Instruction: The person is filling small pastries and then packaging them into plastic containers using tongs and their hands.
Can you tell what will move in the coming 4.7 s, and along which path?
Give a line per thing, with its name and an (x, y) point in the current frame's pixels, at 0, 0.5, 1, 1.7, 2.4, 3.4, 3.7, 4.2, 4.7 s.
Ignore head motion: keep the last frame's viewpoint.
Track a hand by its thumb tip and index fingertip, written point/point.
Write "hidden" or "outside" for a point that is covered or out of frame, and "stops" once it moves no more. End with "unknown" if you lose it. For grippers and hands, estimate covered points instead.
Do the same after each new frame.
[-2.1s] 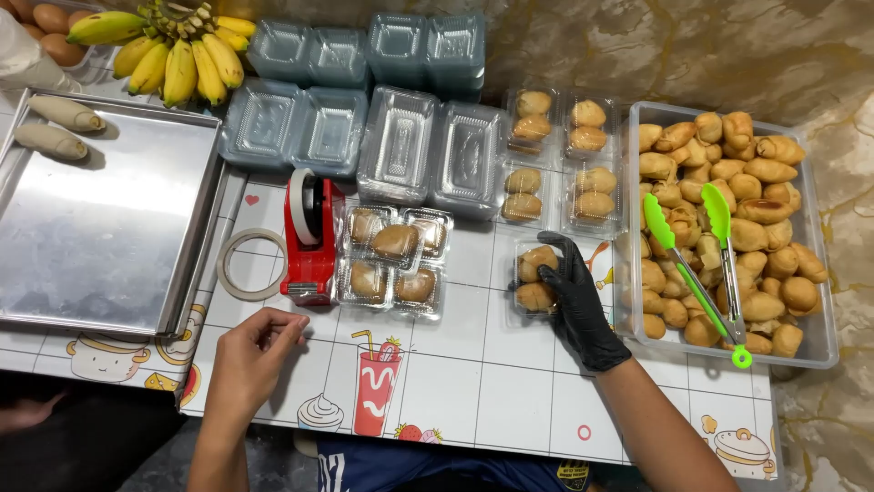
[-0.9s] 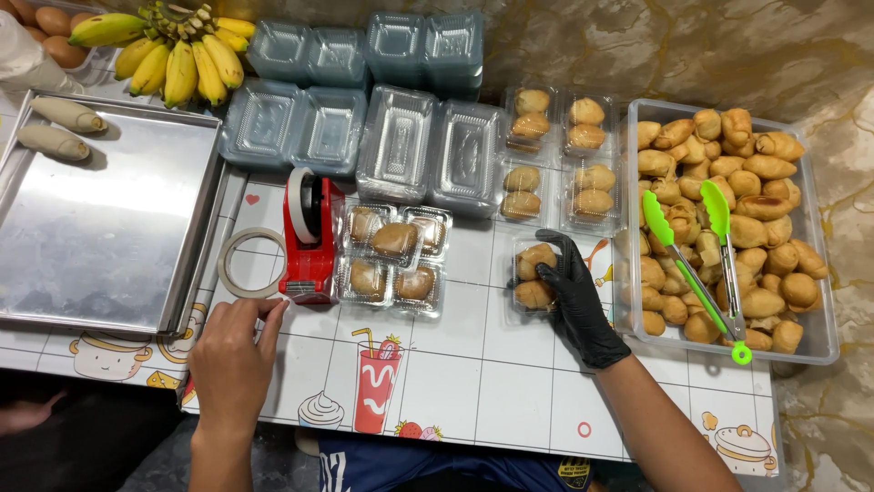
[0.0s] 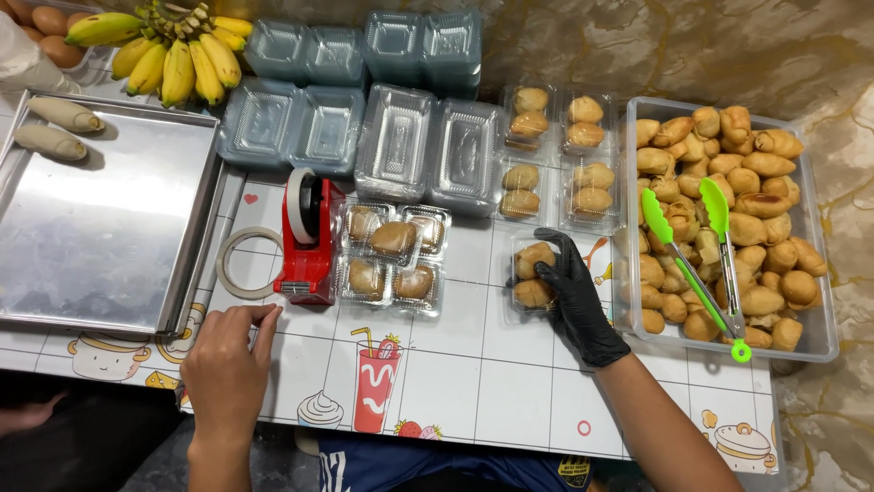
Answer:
piece of clear tape: (280, 305) (257, 324) (484, 290) (496, 271) (506, 277) (531, 268) (525, 261) stops
left hand: (278, 314)/(266, 320) (253, 331)/(253, 331) (480, 300)/(479, 302) (491, 282)/(482, 287) (504, 284)/(486, 278) (533, 277)/(526, 284) (520, 260)/(517, 266) (520, 268)/(508, 273) (520, 267)/(500, 272)
right hand: (535, 265)/(536, 236) (534, 264)/(535, 237) (525, 269)/(528, 232) (524, 270)/(529, 231) (531, 266)/(537, 231) (550, 244)/(565, 226) (546, 246)/(565, 223) (541, 254)/(560, 225) (540, 255)/(559, 225)

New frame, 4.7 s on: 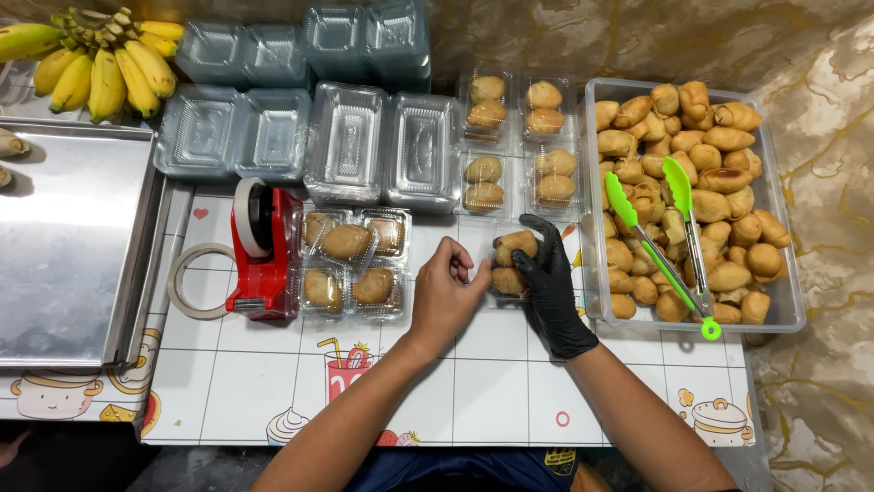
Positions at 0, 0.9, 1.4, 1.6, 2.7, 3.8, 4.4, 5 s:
clear plastic container with two pastries: (512, 264) (511, 265) (512, 265) (514, 264) (513, 265) (511, 265) (513, 262) (501, 239)
left hand: (487, 264)/(467, 270) (491, 264)/(486, 259) (485, 261)/(484, 255) (481, 255)/(484, 254) (493, 263)/(487, 255) (495, 259)/(493, 261) (494, 265)/(486, 277) (468, 246)/(474, 254)
right hand: (507, 249)/(525, 217) (504, 252)/(520, 218) (510, 246)/(525, 218) (519, 242)/(532, 217) (514, 248)/(524, 216) (514, 248)/(526, 215) (520, 241)/(530, 212) (498, 258)/(498, 233)

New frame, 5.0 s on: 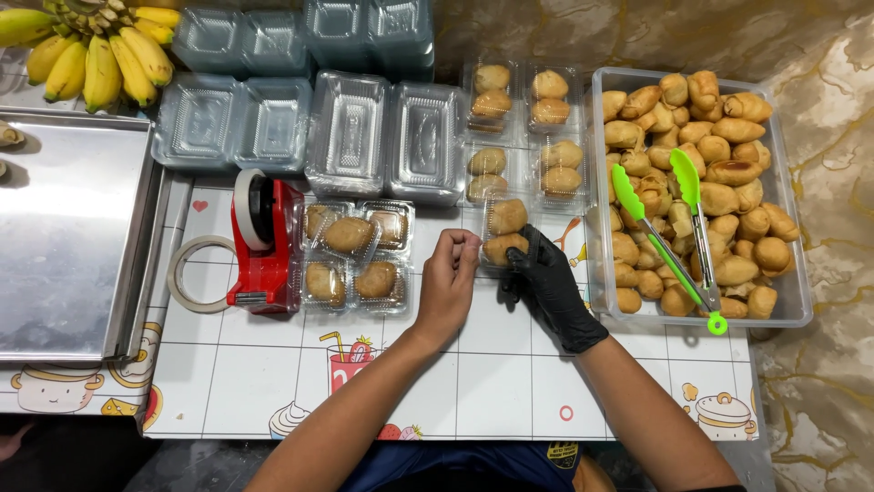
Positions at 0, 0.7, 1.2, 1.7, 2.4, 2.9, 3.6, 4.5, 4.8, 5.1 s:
clear plastic container with two pastries: (507, 232) (499, 191) (496, 168) stops
left hand: (472, 239)/(478, 247) (471, 239)/(465, 207) (476, 247)/(461, 211) (476, 251)/(457, 215) (488, 259)/(474, 218) (487, 253)/(465, 207) (483, 252)/(474, 215) (482, 256)/(480, 212) (482, 257)/(486, 218) (476, 254)/(478, 250)
right hand: (502, 251)/(503, 226) (512, 239)/(506, 223) (518, 238)/(510, 211) (511, 241)/(502, 216) (504, 244)/(500, 212) (507, 245)/(504, 209) (500, 249)/(499, 211) (501, 248)/(499, 211) (502, 246)/(500, 211) (519, 229)/(505, 211)

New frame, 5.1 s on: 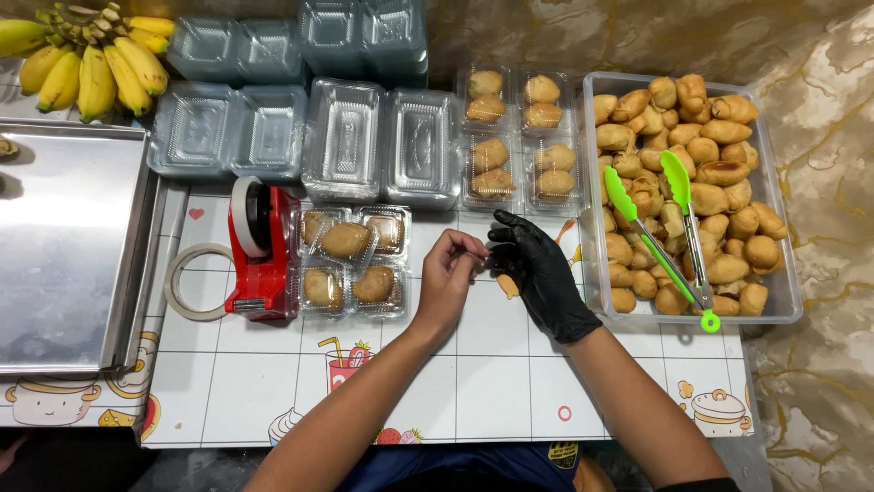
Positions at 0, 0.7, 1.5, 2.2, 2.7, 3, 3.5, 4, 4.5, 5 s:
clear plastic container with two pastries: (490, 168) (497, 189) (500, 284) (499, 241) (490, 165) stops
left hand: (474, 256)/(476, 253) (464, 254)/(468, 251) (503, 280)/(499, 246) (478, 244)/(464, 220) (479, 246)/(459, 217) (475, 248)/(461, 222) (482, 255)/(484, 241) (490, 256)/(477, 286) (498, 262)/(488, 290) (276, 159)/(278, 144)
right hand: (515, 230)/(501, 214) (510, 224)/(511, 225) (522, 259)/(518, 251) (494, 275)/(490, 253) (491, 219)/(480, 213) (492, 208)/(489, 206) (492, 248)/(492, 245) (496, 264)/(502, 281) (490, 267)/(510, 277) (493, 266)/(511, 278)

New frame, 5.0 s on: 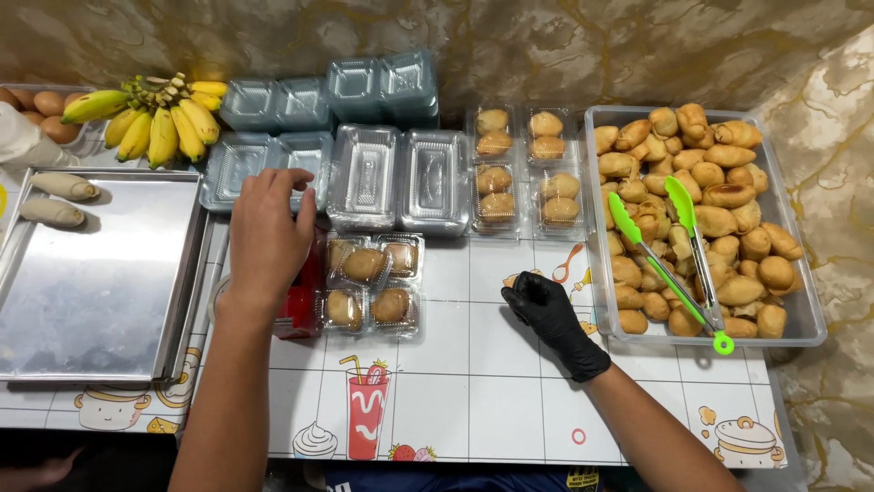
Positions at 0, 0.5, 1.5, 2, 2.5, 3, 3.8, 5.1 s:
clear plastic clamshell container: (268, 169) (270, 169) (279, 171) (522, 278) (521, 288) (510, 307) stops
green-tipped metal tongs: (676, 257) (676, 257) (676, 257) (676, 257) (676, 257) (676, 257) (671, 255) (776, 274)
left hand: (304, 193)/(306, 181) (314, 210)/(314, 200) (297, 172)/(296, 174) (498, 322)/(496, 318) (472, 310)/(485, 284) (480, 275)/(503, 278) (471, 275)/(492, 280) (473, 274)/(491, 283)
right hand: (503, 290)/(520, 301) (507, 291)/(519, 298) (505, 291)/(508, 300) (576, 266)/(516, 276) (560, 273)/(538, 247) (527, 284)/(530, 267) (653, 284)/(703, 248) (738, 303)/(764, 282)

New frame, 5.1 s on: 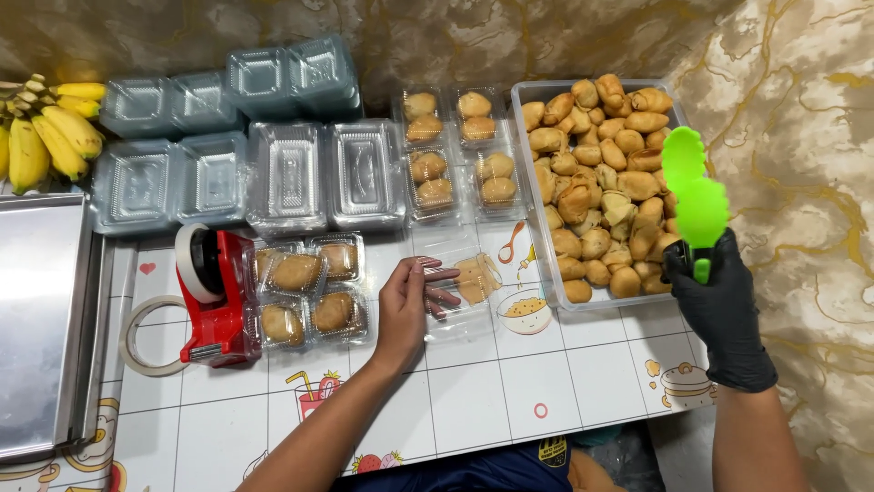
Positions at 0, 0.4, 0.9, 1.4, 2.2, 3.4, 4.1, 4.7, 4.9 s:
clear plastic clamshell container: (456, 287) (456, 286) (457, 285) (456, 281) (461, 287) (455, 284) (457, 278) (449, 270) (442, 270)
green-tipped metal tongs: (698, 225) (652, 234) (635, 231) (631, 236) (555, 279) (543, 314) (535, 299) (526, 300) (516, 299)
small golden pastry: hidden hidden hidden (593, 218) (484, 270) (473, 278) (475, 263) (472, 255) (472, 253)
left hand: (418, 264)/(438, 271) (418, 264)/(439, 268) (420, 268)/(436, 262) (422, 265)/(435, 249) (435, 273)/(452, 271) (422, 269)/(439, 257) (429, 271)/(444, 253) (436, 277)/(441, 255) (447, 288)/(442, 274)
right hand: (669, 257)/(688, 235) (646, 255)/(673, 255) (618, 246)/(653, 236) (621, 250)/(648, 243) (567, 294)/(574, 258) (555, 330)/(556, 292) (548, 316)/(552, 283) (543, 318)/(541, 282) (537, 316)/(535, 284)

